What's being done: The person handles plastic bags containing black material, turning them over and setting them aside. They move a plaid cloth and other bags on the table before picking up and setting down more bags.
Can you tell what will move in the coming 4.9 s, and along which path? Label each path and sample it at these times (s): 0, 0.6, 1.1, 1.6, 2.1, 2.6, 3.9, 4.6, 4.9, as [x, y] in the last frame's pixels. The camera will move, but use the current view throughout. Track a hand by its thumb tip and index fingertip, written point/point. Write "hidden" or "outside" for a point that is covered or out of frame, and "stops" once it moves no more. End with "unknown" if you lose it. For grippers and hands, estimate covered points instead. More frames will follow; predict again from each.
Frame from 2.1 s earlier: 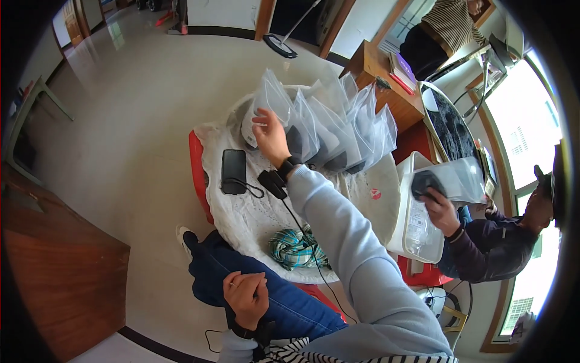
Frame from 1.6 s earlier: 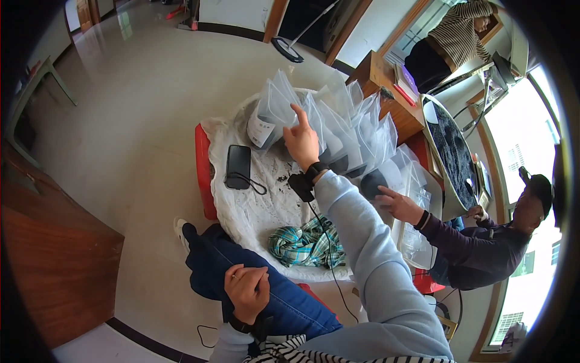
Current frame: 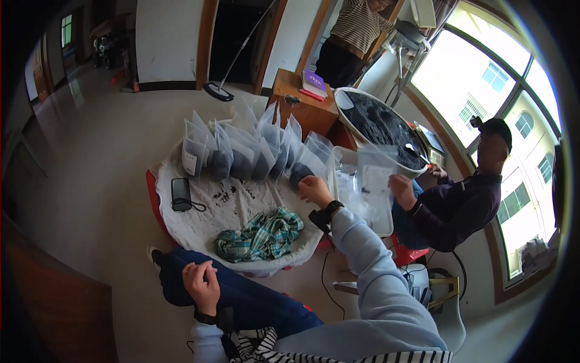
clear plastic bag of black material: [310, 163] [310, 163] [310, 163] [309, 165] [311, 166] [218, 226] [165, 216] [152, 219] [153, 215]
green plaid cloth: [260, 238] [260, 238] [260, 238] [260, 238] [260, 238] [260, 238] [265, 234] [265, 227] [265, 227]
right hand: [299, 184]/[299, 186] [331, 169]/[340, 164] [332, 162]/[342, 146] [327, 166]/[330, 157] [321, 149]/[321, 147] [260, 174]/[257, 173] [222, 256]/[222, 252] [207, 260]/[202, 258] [208, 257]/[204, 255]

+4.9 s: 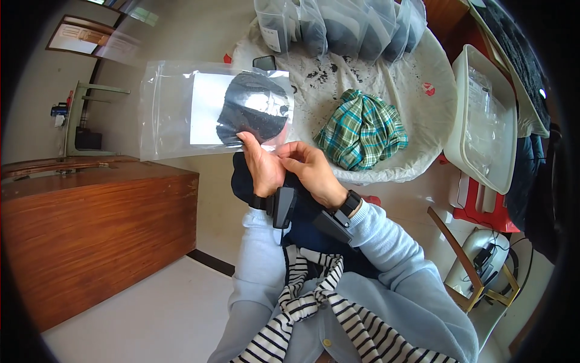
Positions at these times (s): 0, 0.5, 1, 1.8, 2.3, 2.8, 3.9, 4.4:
clear plastic bag of black material: [220, 108] [223, 109] [242, 115] [238, 110] [242, 108] [241, 108] hidden hidden
green plaid cloth: [362, 131] [362, 131] [362, 131] [362, 131] [364, 131] [378, 138] [382, 137] [365, 147]
left hand: [235, 136]/[252, 118] [232, 141]/[249, 114] [249, 165]/[269, 128] [250, 156]/[264, 129] [250, 151]/[264, 127] [249, 151]/[264, 125] unknown
right hand: [285, 159]/[281, 155] [300, 146]/[294, 143] [336, 135]/[323, 135] [383, 135]/[380, 130] [359, 146]/[373, 127] [428, 111]/[425, 102] [406, 99]/[401, 104] [363, 121]/[369, 116]

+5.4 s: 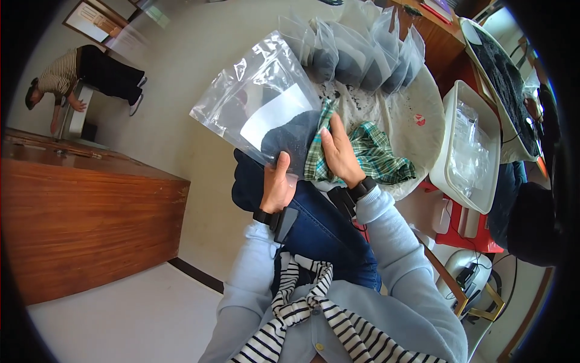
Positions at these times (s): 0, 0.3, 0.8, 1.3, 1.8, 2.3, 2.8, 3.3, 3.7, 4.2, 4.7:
clear plastic bag of black material: [266, 107] [260, 117] [280, 143] [300, 159] [304, 115] [302, 98] stops
green plaid cloth: [355, 152] [364, 159] [376, 161] [373, 160] [365, 157] [363, 161] stops
left hand: [281, 154]/[289, 140] [268, 153]/[282, 136] [294, 177]/[293, 151] [302, 181]/[278, 152] [279, 130]/[289, 126] [275, 128]/[271, 121] [269, 207]/[250, 202] [260, 200]/[251, 199] [259, 210]/[240, 210] [247, 217]/[230, 216] [247, 213]/[229, 213]
right hand: [319, 133]/[318, 117] [338, 145]/[322, 143] [364, 148]/[355, 152] [369, 156]/[361, 154] [371, 151]/[364, 147] [370, 188]/[369, 179] [284, 219]/[277, 190] [265, 196]/[259, 185] [251, 207]/[251, 197] [245, 198]/[251, 189] [249, 192]/[256, 185]

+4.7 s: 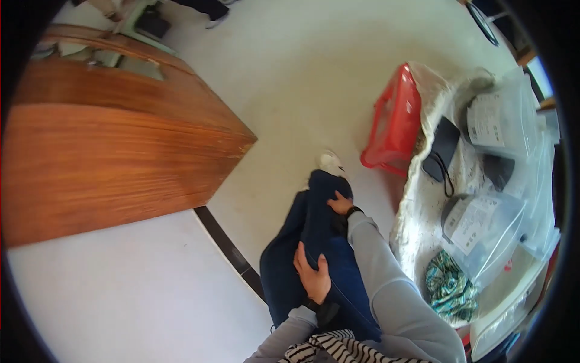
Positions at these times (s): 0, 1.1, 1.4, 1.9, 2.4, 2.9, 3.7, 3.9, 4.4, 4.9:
left hand: [322, 257]/[301, 244] [352, 271]/[333, 254] [330, 260]/[312, 244] [323, 244]/[319, 218] [317, 279]/[311, 264] [316, 260]/[310, 250] [313, 258]/[308, 248] [317, 253]/[311, 245] [317, 260]/[295, 246] [337, 270]/[327, 255]
right hand: [325, 201]/[334, 191] [337, 209]/[348, 205] [336, 205]/[345, 201] [324, 223]/[325, 222] [341, 207]/[343, 203] [341, 204]/[339, 201] [342, 210]/[341, 203] [338, 216]/[338, 214] [351, 199]/[363, 190] [338, 219]/[350, 205]

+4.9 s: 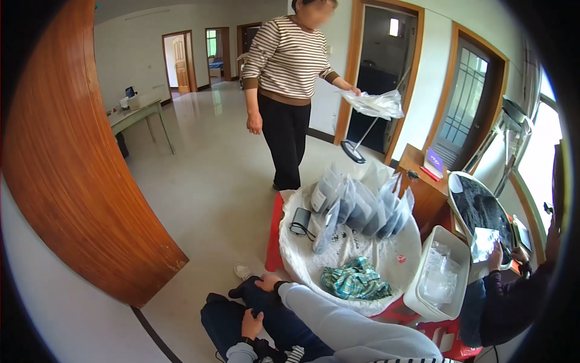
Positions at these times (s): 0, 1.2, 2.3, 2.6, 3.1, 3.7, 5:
left hand: [262, 313]/[251, 309] [222, 332]/[214, 332] [230, 324]/[229, 325] [266, 290]/[260, 293] [259, 271]/[257, 269] [203, 286]/[214, 278] [286, 362]/[296, 353]
right hand: [253, 282]/[260, 278] [268, 289]/[268, 286] [294, 283]/[292, 282] [326, 288]/[322, 291] [324, 287]/[316, 288] [301, 293]/[291, 292] [311, 287]/[308, 285]

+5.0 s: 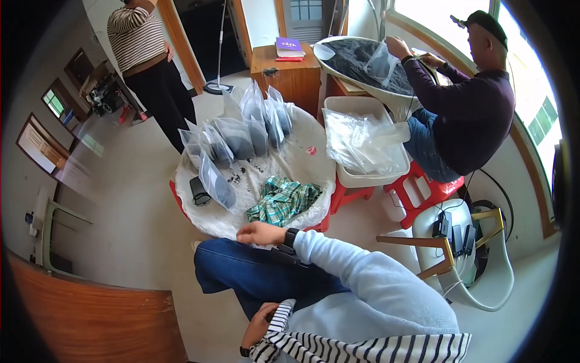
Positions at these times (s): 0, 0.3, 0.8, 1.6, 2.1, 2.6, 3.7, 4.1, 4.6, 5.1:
left hand: [282, 319]/[282, 306] [279, 324]/[277, 308] [285, 309]/[287, 299] [251, 268]/[262, 254] [298, 284]/[351, 259] [239, 244]/[226, 229] [209, 256]/[218, 256] [215, 280]/[223, 270] [203, 210]/[200, 206] [215, 189]/[208, 189]
right hand: [240, 244]/[240, 242] [253, 243]/[252, 242] [257, 234]/[256, 233] [255, 206]/[252, 195] [289, 204]/[286, 204] [251, 263]/[239, 239] [248, 270]/[238, 244] [248, 272]/[238, 244] [246, 273]/[236, 245] [248, 272]/[241, 246]

